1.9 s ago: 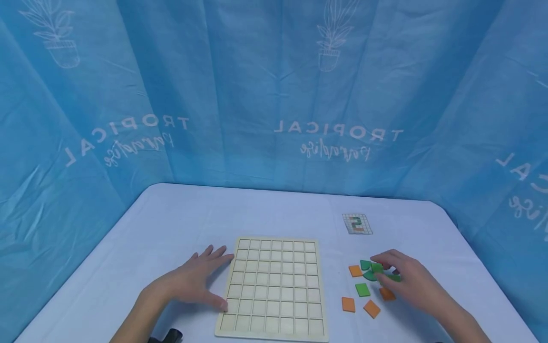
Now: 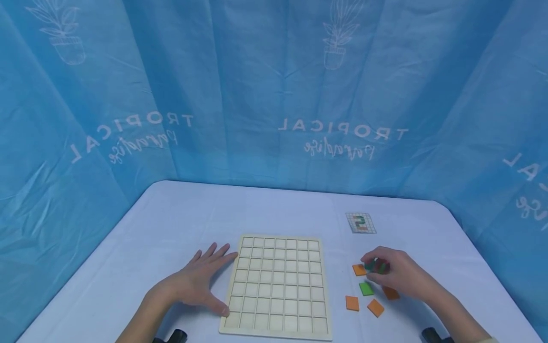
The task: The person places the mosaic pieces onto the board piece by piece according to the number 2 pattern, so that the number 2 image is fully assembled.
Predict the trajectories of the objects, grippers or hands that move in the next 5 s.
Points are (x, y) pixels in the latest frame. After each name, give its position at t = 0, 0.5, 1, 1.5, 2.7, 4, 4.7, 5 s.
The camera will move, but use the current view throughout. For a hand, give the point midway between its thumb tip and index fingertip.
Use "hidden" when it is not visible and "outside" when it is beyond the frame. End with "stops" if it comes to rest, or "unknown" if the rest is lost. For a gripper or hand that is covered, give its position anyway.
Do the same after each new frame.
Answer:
orange square tile: (360, 270) (360, 270) (360, 270) (360, 270) (339, 257) (310, 250) (288, 245) (277, 247)
right hand: (355, 269) (352, 268) (351, 271) (350, 270) (333, 258) (304, 249) (282, 244) (273, 246)

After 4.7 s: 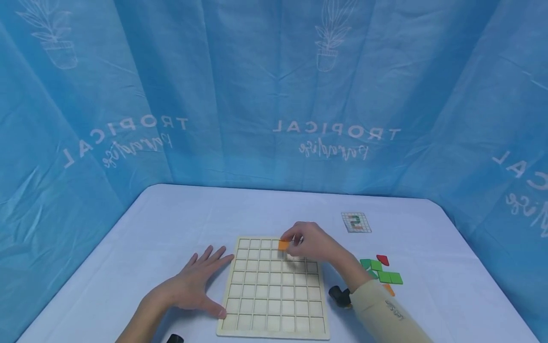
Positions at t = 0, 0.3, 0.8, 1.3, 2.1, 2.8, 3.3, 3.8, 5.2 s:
orange square tile: (283, 246) (273, 248) (267, 252) stops
right hand: (278, 245) (268, 247) (263, 251) (256, 255) (260, 254) (261, 254) (266, 251) (276, 251) (312, 259)

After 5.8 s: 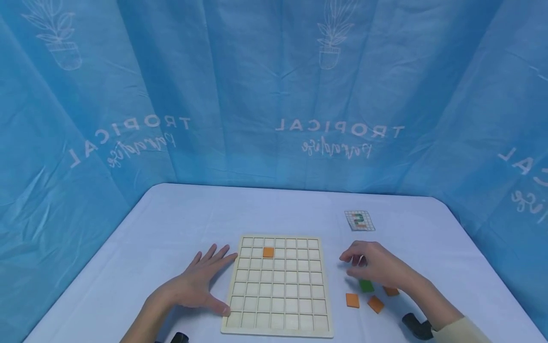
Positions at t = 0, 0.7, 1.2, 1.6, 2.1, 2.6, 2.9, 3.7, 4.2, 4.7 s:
light green square tile: (366, 286) (366, 286) (366, 284) (366, 283) (359, 277) (349, 269) (342, 266) (320, 256) (309, 254) (299, 250)
right hand: (336, 266) (355, 282) (356, 285) (355, 284) (350, 278) (340, 269) (334, 265) (312, 255) (301, 252) (291, 249)

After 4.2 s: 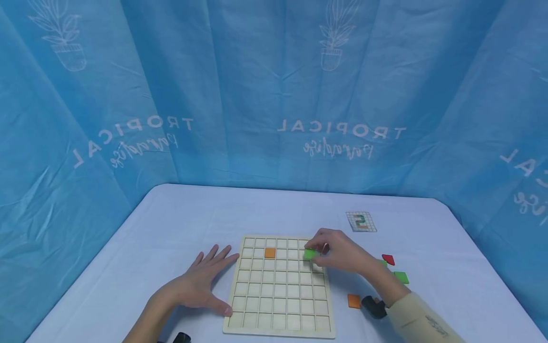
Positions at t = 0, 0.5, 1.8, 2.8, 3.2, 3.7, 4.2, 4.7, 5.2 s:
light green square tile: (310, 254) (301, 251) (282, 252) stops
right hand: (302, 253) (293, 250) (275, 251) (275, 253) (277, 252) (290, 248) (303, 245) (319, 242) (340, 246)

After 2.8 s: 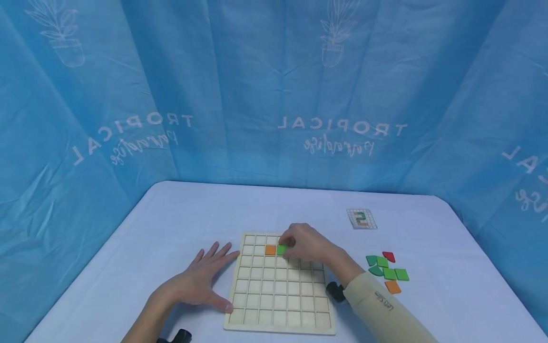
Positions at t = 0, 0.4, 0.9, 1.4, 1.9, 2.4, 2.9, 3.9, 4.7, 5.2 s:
dark green quarter-circle tile: (372, 259) (372, 259) (372, 259) hidden hidden hidden hidden (371, 258) (365, 256) (351, 251)
right hand: (275, 250) (278, 249) (291, 245) (304, 243) (319, 240) (340, 244) (353, 252) (360, 260) (353, 258) (340, 251)

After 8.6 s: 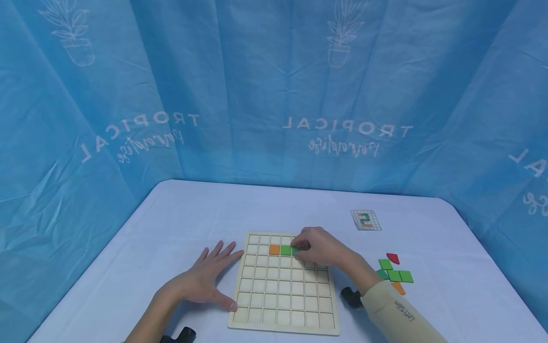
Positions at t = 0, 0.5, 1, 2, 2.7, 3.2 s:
right hand: (287, 250) (297, 245) (318, 243) (355, 251) (368, 262) (374, 264)

